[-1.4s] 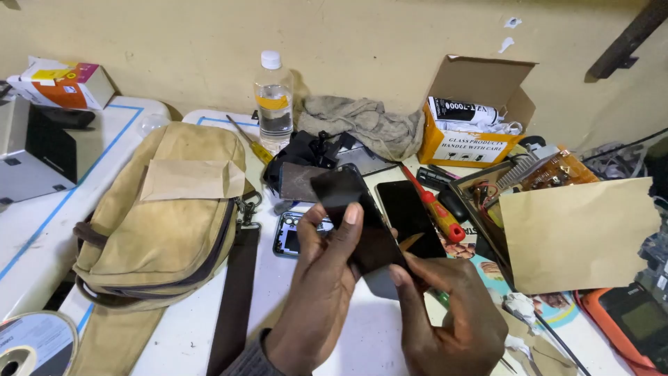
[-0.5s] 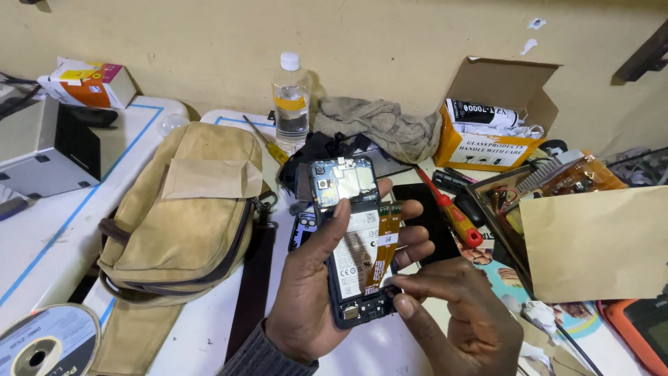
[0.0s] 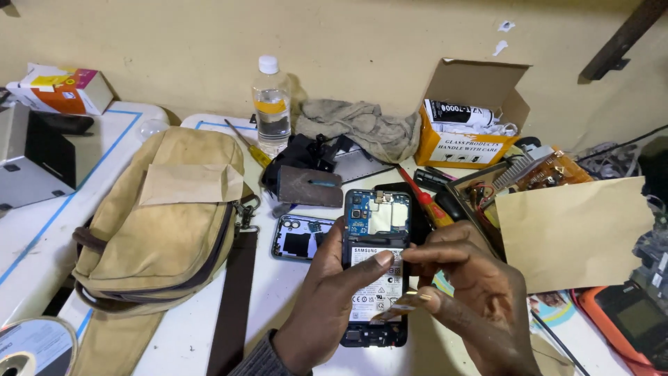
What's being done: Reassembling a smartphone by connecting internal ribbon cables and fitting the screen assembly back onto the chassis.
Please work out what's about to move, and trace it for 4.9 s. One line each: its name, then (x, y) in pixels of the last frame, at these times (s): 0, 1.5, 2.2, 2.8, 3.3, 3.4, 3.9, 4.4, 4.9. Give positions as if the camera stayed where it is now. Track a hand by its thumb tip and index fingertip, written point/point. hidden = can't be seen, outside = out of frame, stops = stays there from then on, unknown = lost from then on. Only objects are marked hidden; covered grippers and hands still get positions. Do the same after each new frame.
opened Samsung smartphone chassis: (375, 268) (369, 258) (401, 267) (393, 258) (392, 255) (393, 255) (403, 276) (423, 283) (420, 282)
left hand: (386, 252)/(344, 217) (392, 264)/(380, 220) (421, 284)/(426, 237) (405, 284)/(419, 234) (401, 285)/(406, 228) (417, 286)/(412, 225) (383, 251)/(418, 234) (411, 266)/(426, 238) (411, 266)/(424, 236)
right hand: (424, 292)/(407, 258) (406, 288)/(409, 245) (422, 264)/(438, 237) (405, 270)/(427, 264) (408, 265)/(417, 247) (412, 265)/(413, 248) (418, 261)/(424, 244) (431, 265)/(435, 245) (428, 265)/(430, 243)

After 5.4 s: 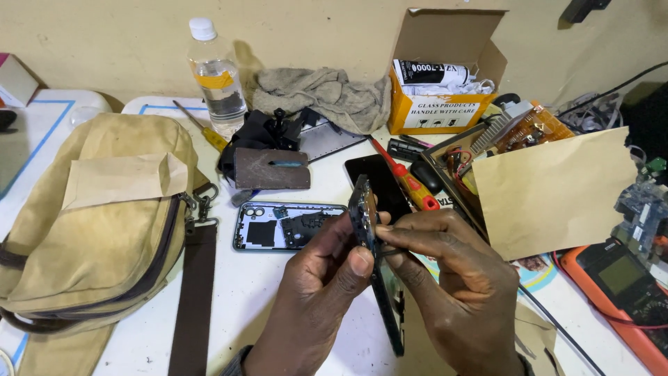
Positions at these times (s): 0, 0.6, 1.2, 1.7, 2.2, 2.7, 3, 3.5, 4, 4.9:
left hand: (364, 254)/(379, 214) (347, 238)/(381, 209) (362, 264)/(393, 212) (374, 271)/(383, 204) (374, 274)/(383, 204) (370, 270)/(388, 215) (372, 267)/(390, 214) (360, 264)/(390, 213) (374, 277)/(396, 220) (332, 248)/(383, 218)
right hand: (386, 253)/(385, 223) (400, 240)/(417, 188) (405, 244)/(450, 202) (400, 250)/(411, 228) (399, 250)/(404, 221) (399, 250)/(399, 226) (397, 255)/(394, 230) (405, 248)/(405, 227) (402, 251)/(410, 232) (407, 254)/(413, 230)

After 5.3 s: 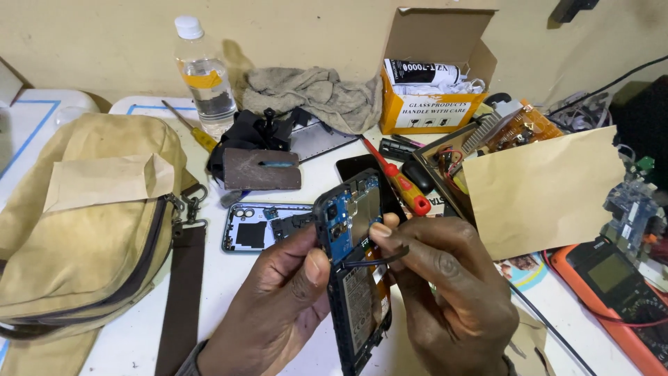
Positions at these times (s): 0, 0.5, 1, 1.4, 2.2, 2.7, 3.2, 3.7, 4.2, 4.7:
opened Samsung smartphone chassis: (354, 269) (345, 266) (349, 269) (341, 261) (357, 275) (358, 275) (300, 233) (262, 221) (285, 206) (390, 256)
left hand: (323, 258)/(365, 216) (309, 248)/(356, 217) (316, 259)/(363, 219) (304, 211)/(366, 209) (342, 235)/(375, 215) (344, 238)/(369, 208) (316, 257)/(301, 182) (270, 213)/(279, 172) (288, 210)/(289, 160) (346, 268)/(375, 215)
right hand: (384, 252)/(388, 225) (375, 258)/(374, 231) (395, 248)/(379, 225) (395, 232)/(400, 186) (387, 238)/(394, 191) (398, 237)/(399, 188) (374, 240)/(362, 216) (411, 224)/(421, 230) (335, 264)/(349, 236) (425, 217)/(422, 178)

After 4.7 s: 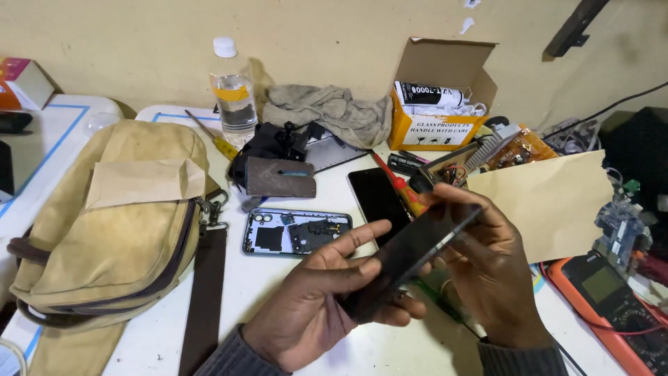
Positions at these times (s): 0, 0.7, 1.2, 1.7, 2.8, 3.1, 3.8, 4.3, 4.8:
opened Samsung smartphone chassis: (410, 259) (380, 268) (371, 261) (388, 265) (378, 273) (379, 257) (381, 292) (349, 271) (236, 222)
left hand: (377, 266)/(397, 222) (349, 221)/(370, 216) (335, 236)/(350, 213) (351, 252)/(371, 230) (378, 247)/(345, 208) (407, 282)/(354, 214) (378, 254)/(412, 237) (345, 221)/(371, 223) (233, 171)/(253, 146)
right hand: (442, 225)/(438, 190) (412, 245)/(418, 225) (411, 261)/(414, 247) (430, 268)/(435, 247) (420, 230)/(427, 227) (409, 230)/(411, 230) (427, 230)/(419, 232) (464, 217)/(451, 205) (369, 240)/(366, 236)

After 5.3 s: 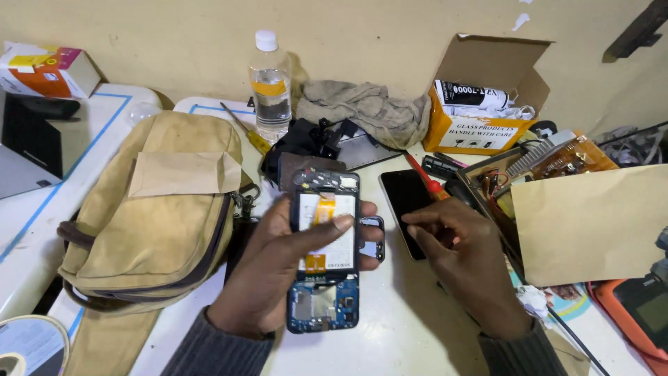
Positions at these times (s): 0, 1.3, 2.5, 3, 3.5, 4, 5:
opened Samsung smartphone chassis: (325, 251) (287, 232) (374, 283) stops
small blue circuit board: hidden hidden (399, 213) (394, 219) (396, 219) (384, 221) (380, 224)
left hand: (352, 219)/(353, 195) (307, 202)/(312, 177) (394, 246)/(404, 221) (397, 244)/(406, 222) (399, 248)/(408, 209) (396, 238)/(406, 209) (359, 209)/(387, 187)
right hand: (408, 230)/(402, 218) (319, 212)/(307, 206) (414, 214)/(413, 197) (411, 218)/(405, 207) (413, 217)/(408, 205) (399, 219)/(392, 203) (399, 224)/(394, 224)

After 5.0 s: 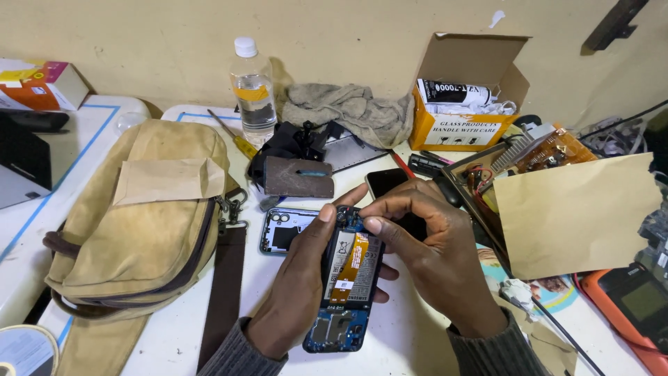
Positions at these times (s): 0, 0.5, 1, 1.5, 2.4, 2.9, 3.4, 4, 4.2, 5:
opened Samsung smartphone chassis: (349, 279) (349, 280) (354, 282) (364, 299) (358, 296) (359, 297) (361, 296) (362, 301) stops
small blue circuit board: (355, 220) (351, 217) (354, 218) (358, 231) (366, 230) (363, 231) (363, 231) (360, 237) stops
left hand: (329, 206)/(363, 184) (340, 230)/(367, 186) (350, 231)/(353, 204) (362, 242)/(382, 195) (354, 232)/(379, 204) (346, 233)/(378, 207) (346, 236)/(395, 240) (336, 213)/(399, 248) (323, 215)/(400, 241) (323, 216)/(396, 249)
right hand: (371, 219)/(369, 220) (366, 219)/(365, 212) (368, 220)/(363, 209) (368, 233)/(365, 222) (380, 231)/(372, 222) (374, 230)/(377, 229) (378, 233)/(367, 220) (379, 245)/(369, 234) (376, 243)/(373, 238) (375, 238)/(365, 232)

